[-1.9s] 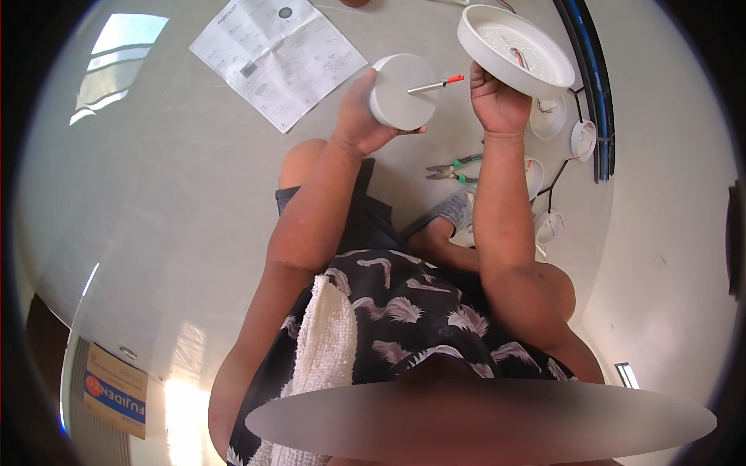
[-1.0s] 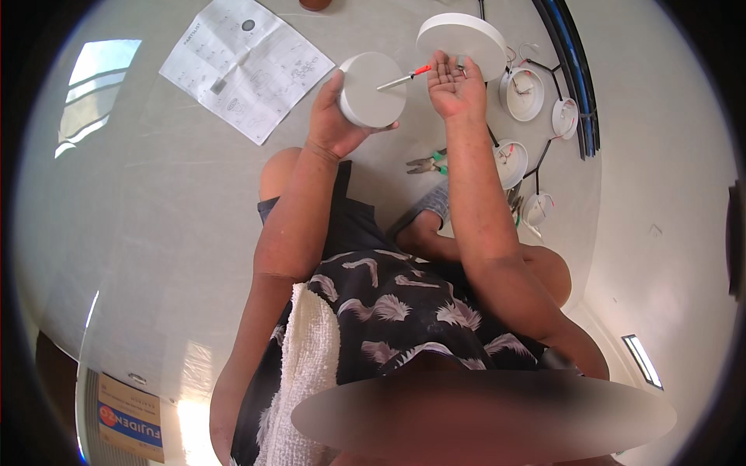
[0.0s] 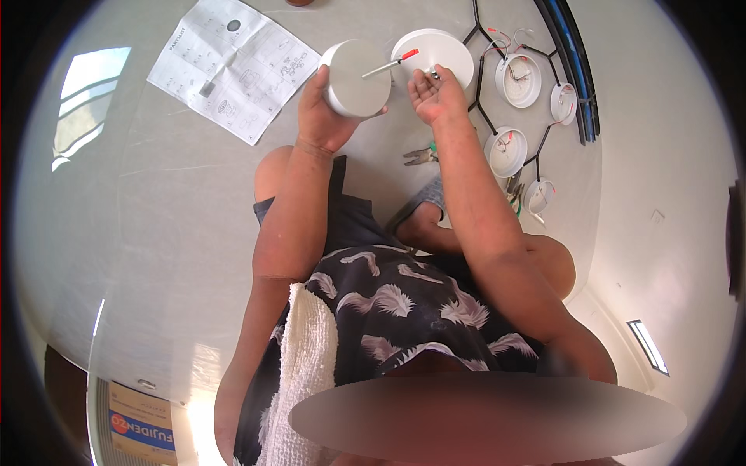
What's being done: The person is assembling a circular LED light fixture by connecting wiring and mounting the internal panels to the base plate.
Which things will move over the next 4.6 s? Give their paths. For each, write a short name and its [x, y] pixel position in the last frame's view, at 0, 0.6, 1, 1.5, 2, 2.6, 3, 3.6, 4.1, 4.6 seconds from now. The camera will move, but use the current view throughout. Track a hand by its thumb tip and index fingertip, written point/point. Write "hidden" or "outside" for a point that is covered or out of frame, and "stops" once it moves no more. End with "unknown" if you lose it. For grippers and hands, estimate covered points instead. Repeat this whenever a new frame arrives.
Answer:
large white round LED light housing: [432, 64] [416, 74] stops
right hand: [440, 65]/[427, 72] [434, 71]/[418, 85] [451, 85]/[449, 85] [437, 88]/[434, 80] [440, 80]/[437, 83] [433, 86]/[429, 90] [432, 87]/[427, 89] [430, 86]/[426, 87] stops

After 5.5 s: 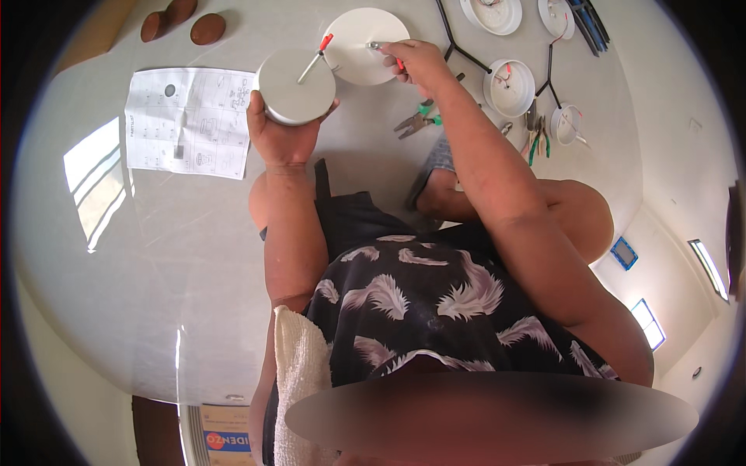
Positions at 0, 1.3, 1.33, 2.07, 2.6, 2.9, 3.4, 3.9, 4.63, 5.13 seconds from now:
large white round LED light housing: [367, 47] [367, 47] [367, 47] [353, 49] [349, 47] [355, 29] [336, 9] [324, 12] stops
right hand: [386, 46]/[385, 52] [398, 35]/[416, 32] [394, 37]/[412, 33] [370, 30]/[386, 26] [373, 27]/[387, 17] [390, 10]/outside outside [366, 5]/outside [365, 10]/outside [350, 16]/outside

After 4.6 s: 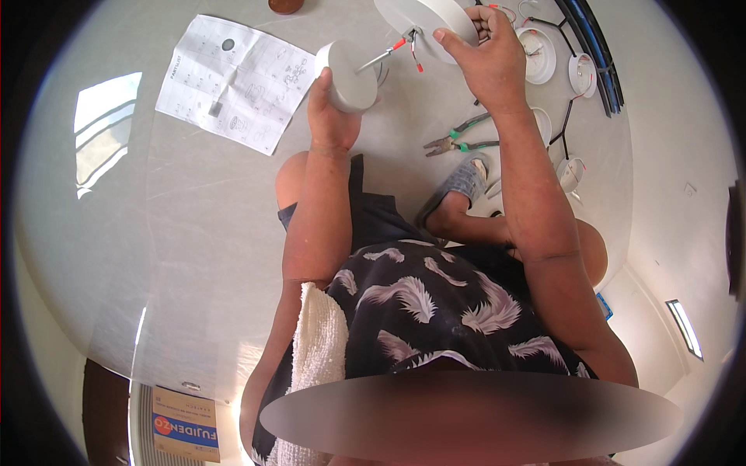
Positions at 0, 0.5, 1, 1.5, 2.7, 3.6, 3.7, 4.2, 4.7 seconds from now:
small white round canopy with threaded rod: [347, 76] [347, 77] [348, 76] [348, 77] [348, 77] [349, 75] [348, 75] [349, 75] [377, 74]
large white round LED light housing: [427, 23] [427, 24] [429, 29] [424, 30] [420, 31] [430, 56] [429, 55] [416, 52] [416, 52]
left hand: [321, 71]/[346, 53] [321, 69]/[348, 54] [323, 70]/[346, 51] [323, 69]/[348, 53] [323, 68]/[347, 51] [322, 69]/[347, 55] [322, 69]/[348, 55] [328, 69]/[352, 56] [403, 96]/[355, 47]
right hand: [447, 33]/[474, 15] [434, 33]/[463, 19] [439, 34]/[469, 24] [444, 37]/[470, 21] [433, 37]/[461, 23] [459, 68]/[457, 71] [456, 67]/[455, 71] [434, 43]/[433, 41] [404, 84]/[401, 80]

